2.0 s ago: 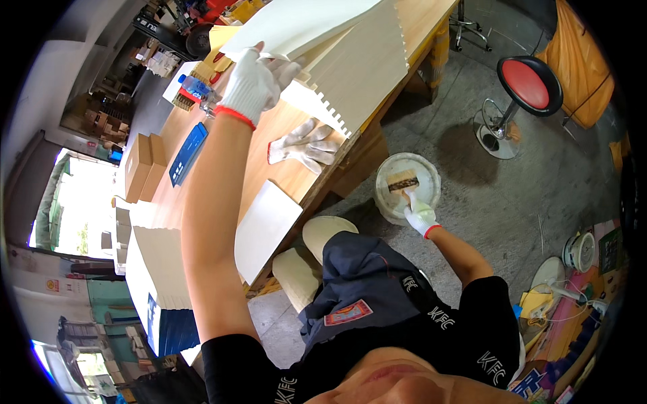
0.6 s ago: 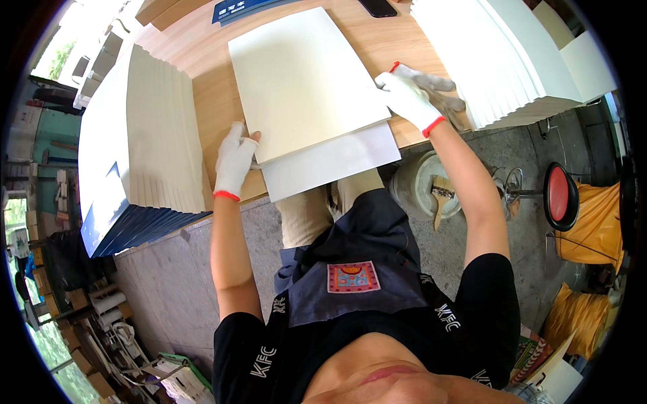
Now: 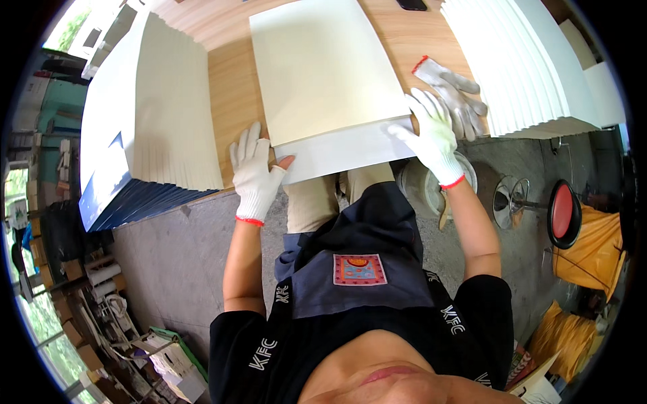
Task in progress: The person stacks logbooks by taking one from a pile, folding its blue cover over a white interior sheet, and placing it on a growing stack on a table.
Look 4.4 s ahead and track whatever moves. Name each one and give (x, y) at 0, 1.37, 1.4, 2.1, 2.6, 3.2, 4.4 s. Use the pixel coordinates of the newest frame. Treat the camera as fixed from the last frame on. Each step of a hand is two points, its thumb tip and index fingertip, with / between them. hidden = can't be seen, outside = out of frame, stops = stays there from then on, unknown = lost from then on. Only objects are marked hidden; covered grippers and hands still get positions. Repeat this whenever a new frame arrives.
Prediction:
blue cover strip with white back: (344, 143) (341, 142) (342, 141) (343, 131) (346, 134) (359, 130) (338, 111)
left hand: (289, 158)/(267, 135) (288, 157)/(265, 133) (287, 157)/(265, 133) (300, 171)/(302, 128) (299, 155)/(301, 150) (313, 143)/(304, 140) (303, 117)/(287, 119)
right hand: (392, 129)/(410, 97) (391, 130)/(408, 97) (390, 129)/(407, 97) (383, 129)/(401, 97) (395, 119)/(408, 91) (395, 105)/(387, 95) (371, 98)/(383, 92)

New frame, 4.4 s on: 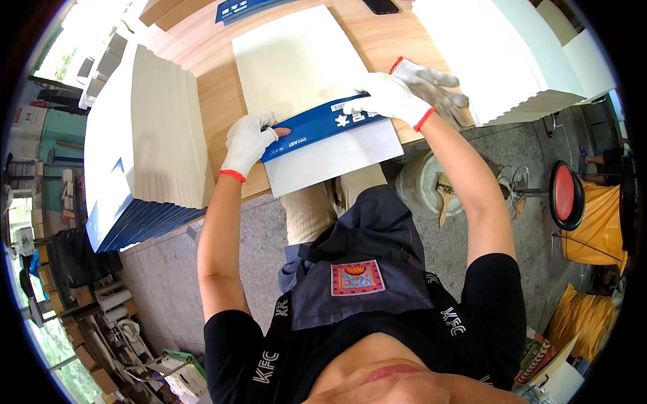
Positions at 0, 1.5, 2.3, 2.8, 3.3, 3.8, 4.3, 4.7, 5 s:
white paper pad: (299, 69) (299, 69) (299, 69) (299, 69) (299, 69) (300, 63) (289, 60) (116, 97) (103, 135)
blue cover strip with white back: (321, 123) (323, 125) (321, 120) (319, 127) (318, 123) (319, 119) (300, 113) (119, 223) (105, 210)
loose white glove with red cuff: (433, 87) (414, 85) (288, 154) (371, 124) (434, 84) stops
left hand: (288, 132)/(273, 136) (286, 127)/(342, 115) (291, 115)/(345, 115) (286, 131)/(332, 121) (333, 151)/(345, 133) (273, 129)/(274, 122) (245, 123)/(246, 116) (92, 218)/(88, 199) (89, 214)/(90, 213)
right hand: (349, 106)/(361, 99) (416, 93)/(410, 82) (297, 152)/(288, 149) (386, 125)/(372, 117) (377, 118)/(360, 106) (374, 91)/(368, 83) (353, 42)/(343, 38) (216, 18)/(202, 2) (131, 89)/(147, 78)

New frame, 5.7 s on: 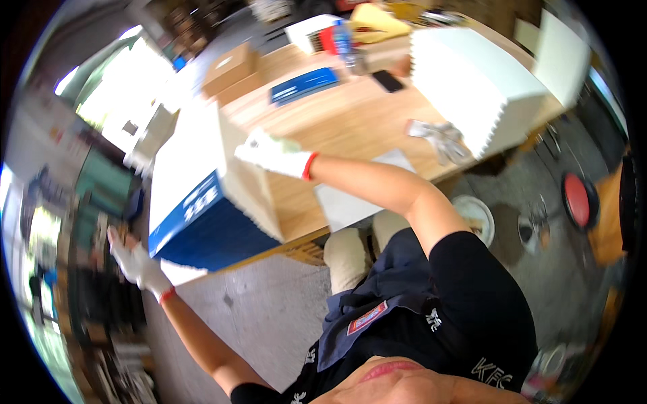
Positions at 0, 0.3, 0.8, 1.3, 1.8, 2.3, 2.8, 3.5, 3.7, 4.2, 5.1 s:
white paper pad: (480, 63) (480, 63) (514, 78) (514, 74) (507, 64) (496, 54) (366, 138) (351, 139) stops
left hand: (133, 234)/(116, 223) (371, 123)/(358, 93) (464, 66)/(473, 79) (468, 65)/(484, 78) (463, 50)/(468, 61) (459, 58)/(461, 56) (308, 160)/(306, 151) (333, 220)/(309, 201) stops
right hand: (241, 153)/(254, 148) (345, 189)/(348, 187) (423, 192)/(417, 195) (434, 192)/(429, 198) (429, 204)/(426, 210) (442, 199)/(438, 205) (410, 127)/(405, 138) (406, 169)/(412, 148) (403, 183)/(410, 154) stops

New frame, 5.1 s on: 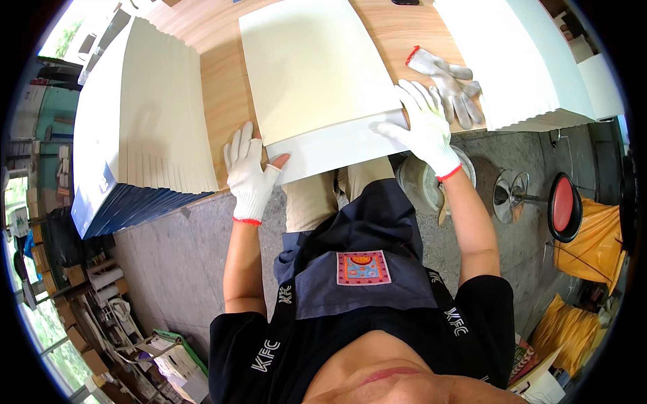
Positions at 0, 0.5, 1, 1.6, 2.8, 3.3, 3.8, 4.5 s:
blue cover strip with white back: (336, 138) (336, 140) (337, 145) (333, 132) (332, 115) (322, 114) (328, 110) (335, 111)
loose white glove with red cuff: (447, 81) (447, 81) (447, 81) (447, 81) (447, 81) (390, 94) (266, 140) (415, 99)
left hand: (284, 156)/(256, 133) (309, 176)/(300, 132) (298, 155)/(300, 149) (300, 130)/(288, 130) (288, 113)/(334, 83) (289, 114)/(345, 102) (325, 116)/(347, 98) (298, 104)/(360, 99)
right hand: (380, 127)/(402, 87) (379, 126)/(401, 87) (367, 111)/(370, 92) (352, 106)/(366, 97) (355, 93)/(368, 88) (409, 101)/(398, 87) (280, 143)/(272, 135) (426, 109)/(418, 92)

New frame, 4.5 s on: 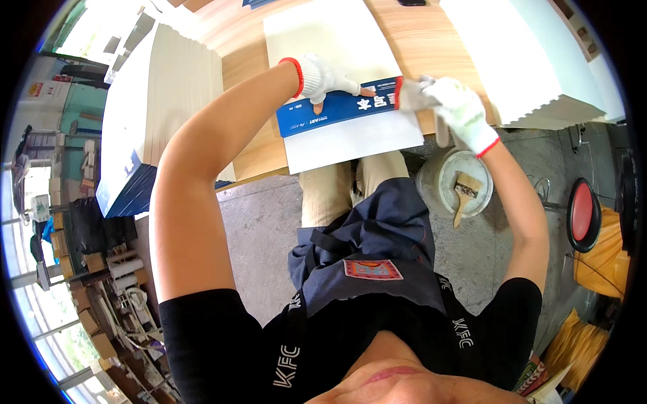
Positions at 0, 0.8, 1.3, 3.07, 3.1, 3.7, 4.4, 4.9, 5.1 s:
white paper pad: (332, 45) (332, 54) (331, 46) (131, 103) (130, 101) (121, 106) stops
white paper pad: (556, 48) (556, 48) (556, 48) (556, 48) (556, 48) (556, 48) (578, 64) (571, 49) (562, 24)
blue cover strip with white back: (340, 107) (343, 104) (338, 98) (144, 139) (144, 137) (109, 175) stops
loose white glove with red cuff: (423, 97) (457, 84) stops
left hand: (312, 104)/(371, 99) (272, 125)/(290, 118) (289, 105)/(296, 101) (112, 175)/(113, 171) (111, 177)/(112, 171) (302, 73)/(309, 24) (514, 32)/(520, 49) (527, 12)/(525, 22) outside/(525, 4)
right hand: (435, 108)/(426, 90) (415, 94)/(398, 94) (407, 87)/(398, 86) (159, 68)/(188, 52) (158, 67)/(187, 52) (317, 133)/(321, 130) (415, 163)/(408, 165) (418, 175)/(410, 176) (424, 175)/(418, 179)

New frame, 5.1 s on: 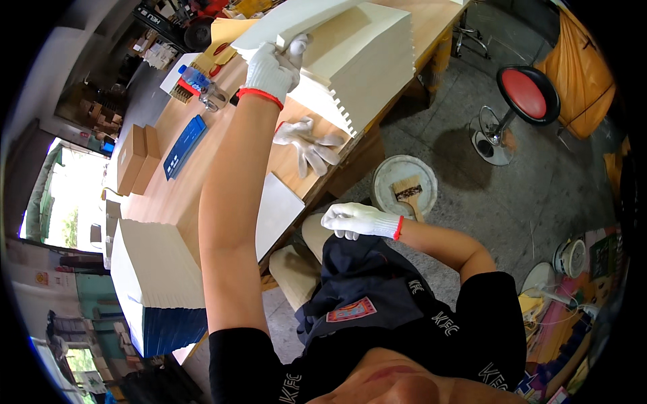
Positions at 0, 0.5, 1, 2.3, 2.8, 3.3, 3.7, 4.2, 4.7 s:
white paper pad: (298, 18) (233, 169) (227, 196) (206, 208) stops
blue cover strip with white back: hidden hidden (274, 223) (278, 229) (277, 228) (274, 229) (267, 223) (258, 215) (257, 215)
left hand: (271, 43)/(283, 35) (195, 219)/(200, 207) (225, 238)/(216, 235) (252, 259)/(230, 250) (254, 259)/(230, 243) (255, 259)/(247, 245) (240, 247)/(238, 247) (238, 234)/(233, 233) (239, 230)/(234, 234)
right hand: (325, 223)/(330, 227) (284, 122)/(280, 144) (271, 163)/(276, 154) (289, 200)/(285, 168) (289, 200)/(284, 167) (280, 199)/(275, 176) (253, 202)/(269, 191) (253, 201)/(264, 191) (262, 194)/(268, 187)

